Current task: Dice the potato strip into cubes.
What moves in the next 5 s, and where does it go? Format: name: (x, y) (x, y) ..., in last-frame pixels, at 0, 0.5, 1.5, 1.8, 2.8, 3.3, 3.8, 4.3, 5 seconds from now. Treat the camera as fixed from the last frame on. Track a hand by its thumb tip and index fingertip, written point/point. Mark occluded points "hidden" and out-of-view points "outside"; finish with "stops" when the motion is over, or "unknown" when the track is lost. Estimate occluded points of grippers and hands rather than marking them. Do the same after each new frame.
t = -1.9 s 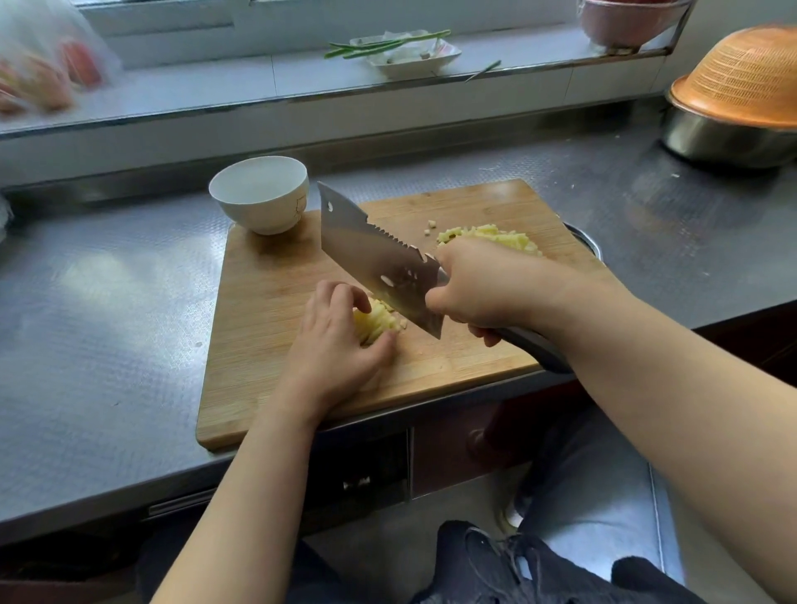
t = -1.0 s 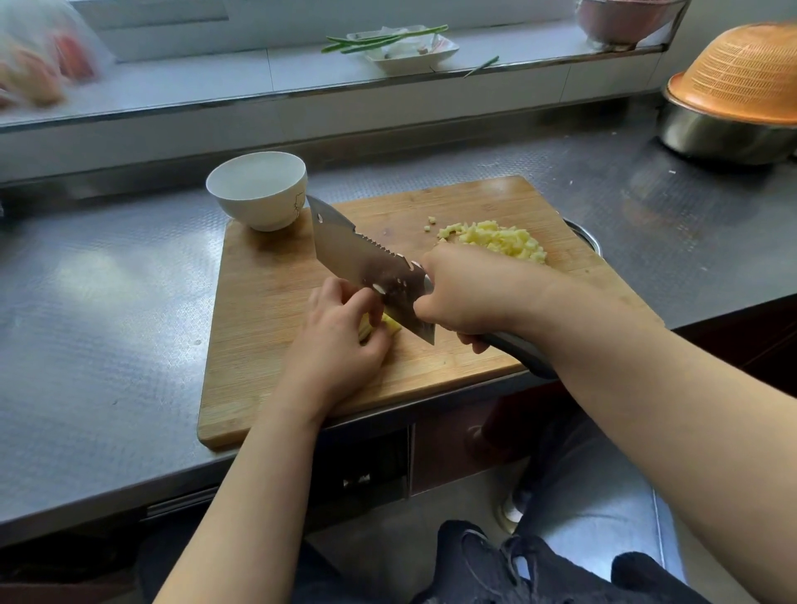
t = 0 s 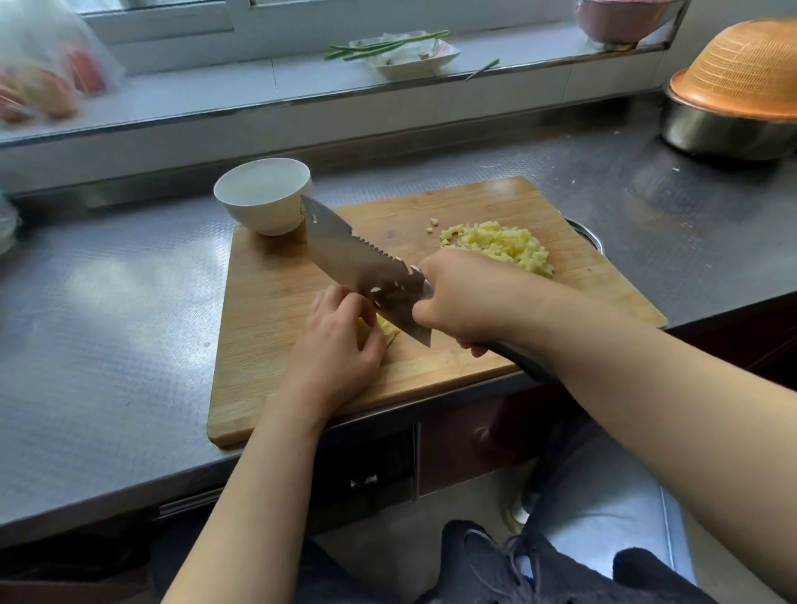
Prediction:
steel cleaver: (376, 274) (371, 279) (362, 288) (382, 277) (365, 282) (339, 295) (349, 293) (337, 290) (330, 301)
bunch of potato strips: (379, 329) (382, 332) (376, 340) (359, 336) (351, 341) (339, 349) (354, 349) hidden hidden
left hand: (381, 325)/(373, 323) (375, 327)/(370, 323) (360, 331)/(360, 325) (360, 330)/(353, 328) (353, 338)/(351, 336) (347, 340)/(345, 340) (346, 343)/(345, 344) (345, 347)/(343, 347) (336, 345)/(329, 350)
right hand: (422, 301)/(414, 299) (423, 314)/(424, 326) (420, 318)/(419, 327) (426, 309)/(426, 312) (406, 308)/(405, 311) (393, 324)/(398, 334) (391, 322)/(392, 327) (385, 326)/(380, 330) (383, 334)/(382, 341)

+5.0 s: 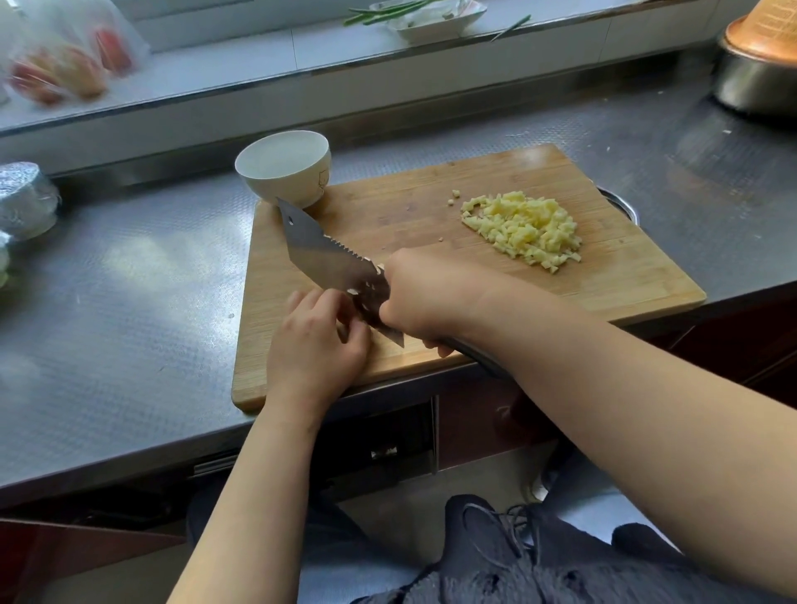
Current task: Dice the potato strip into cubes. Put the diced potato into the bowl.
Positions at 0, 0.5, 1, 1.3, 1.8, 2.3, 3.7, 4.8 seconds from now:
steel cleaver: (346, 271) (387, 252) (406, 211) (402, 219) (377, 280) (478, 228) (473, 180) (452, 201)
white ceramic bowl: (284, 168) (284, 168) (284, 168) (284, 168) (284, 168) (284, 168) (354, 200) (367, 184)
left hand: (353, 318)/(347, 322) (385, 294)/(364, 253) (398, 284)/(388, 254) (360, 293)/(361, 297) (309, 274)/(322, 264) (277, 213)/(268, 219) (332, 215)/(328, 212) (412, 186)/(403, 162)
right hand: (400, 305)/(398, 312) (416, 285)/(413, 290) (427, 246)/(426, 255) (433, 251)/(434, 256) (404, 301)/(407, 305) (516, 256)/(514, 256) (508, 167)/(494, 218) (461, 238)/(502, 203)

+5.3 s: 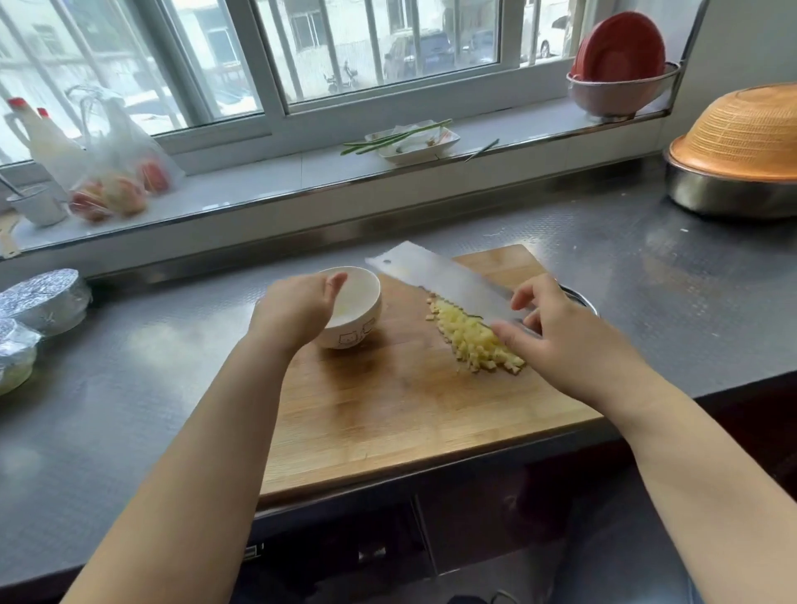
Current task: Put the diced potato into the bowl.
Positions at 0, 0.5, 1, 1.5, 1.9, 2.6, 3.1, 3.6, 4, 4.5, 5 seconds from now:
steel cleaver: (455, 286) (594, 274) (578, 315) (531, 313) (471, 289) (404, 300) (407, 286) (423, 271) (494, 275) (582, 320) (508, 322)
pile of diced potato: (471, 336) (471, 336) (471, 336) (490, 311) (446, 278) (389, 281) (334, 313) stops
left hand: (338, 272)/(329, 287) (462, 274)/(448, 250) (474, 261)/(465, 279) (457, 265)/(460, 267) (471, 280)/(464, 250) (404, 279)/(403, 275) (339, 271)/(339, 277) (336, 282)/(332, 283) (341, 267)/(363, 245) (431, 278)/(425, 284) (473, 285)/(481, 303)
right hand: (491, 320)/(513, 306) (621, 286)/(614, 306) (611, 321)/(601, 344) (550, 321)/(542, 336) (483, 285)/(477, 308) (419, 288)/(419, 310) (441, 286)/(435, 308) (455, 276)/(456, 297) (532, 290)/(532, 307) (600, 335)/(607, 351) (519, 342)/(529, 352)

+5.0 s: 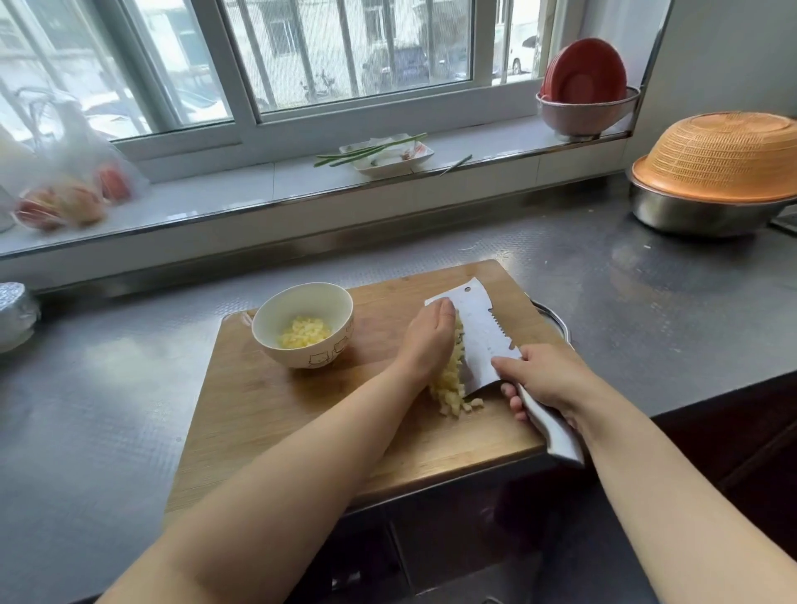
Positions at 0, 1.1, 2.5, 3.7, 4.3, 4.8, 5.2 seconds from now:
steel cleaver: (482, 341) (373, 303) (380, 307) (507, 352) (509, 358) stops
left hand: (447, 303)/(456, 320) (378, 303)/(368, 270) (306, 289)/(308, 296) (322, 379)/(294, 385) (456, 329)/(428, 328) (387, 381)/(346, 356) (384, 384)/(361, 347)
right hand: (492, 361)/(502, 371) (378, 315)/(387, 328) (400, 318)/(405, 332) (526, 364)/(534, 383) (531, 376)/(531, 389) stops

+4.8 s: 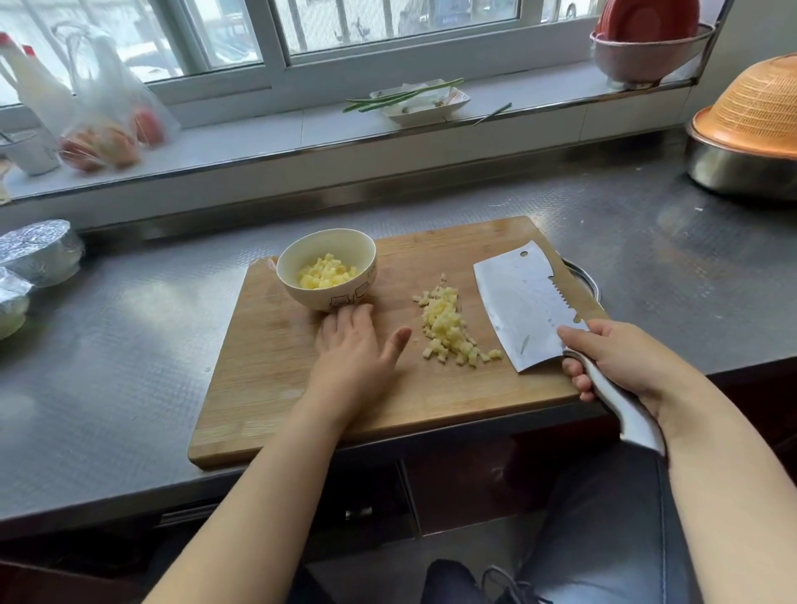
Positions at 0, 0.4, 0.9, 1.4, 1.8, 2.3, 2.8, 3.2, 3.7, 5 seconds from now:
steel cleaver: (530, 311) (530, 312) (528, 313) (524, 313) (525, 316) (529, 323) (507, 333) (484, 325) (402, 233) (479, 300)
left hand: (406, 327)/(367, 302) (402, 329)/(382, 294) (399, 333)/(379, 301) (458, 272)/(443, 261) (464, 291)/(474, 302) (441, 269)/(435, 273) (489, 306)/(465, 290) (477, 305)/(460, 298) (390, 205)/(389, 199) (402, 316)/(391, 287)
right hand: (551, 328)/(549, 341) (551, 329)/(553, 343) (549, 329)/(548, 342) (544, 329)/(542, 342) (548, 331)/(551, 343) (554, 341)/(558, 355) (523, 356)/(529, 369) (473, 357)/(475, 376) (394, 256)/(395, 266) (497, 314)/(499, 327)

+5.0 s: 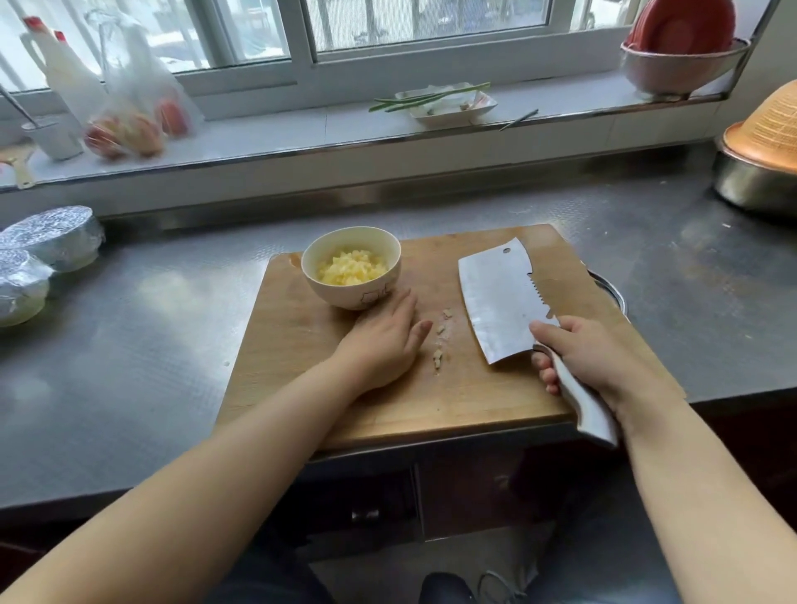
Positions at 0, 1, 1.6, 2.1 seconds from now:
steel cleaver: (507, 308) (491, 332) (457, 363) (469, 344)
left hand: (426, 320)/(413, 290) (410, 314)/(410, 314) (429, 301)/(427, 311) (450, 294)/(449, 282)
right hand: (524, 323)/(526, 336) (519, 350)/(519, 360) (461, 384)/(468, 396) (459, 373)/(465, 391)

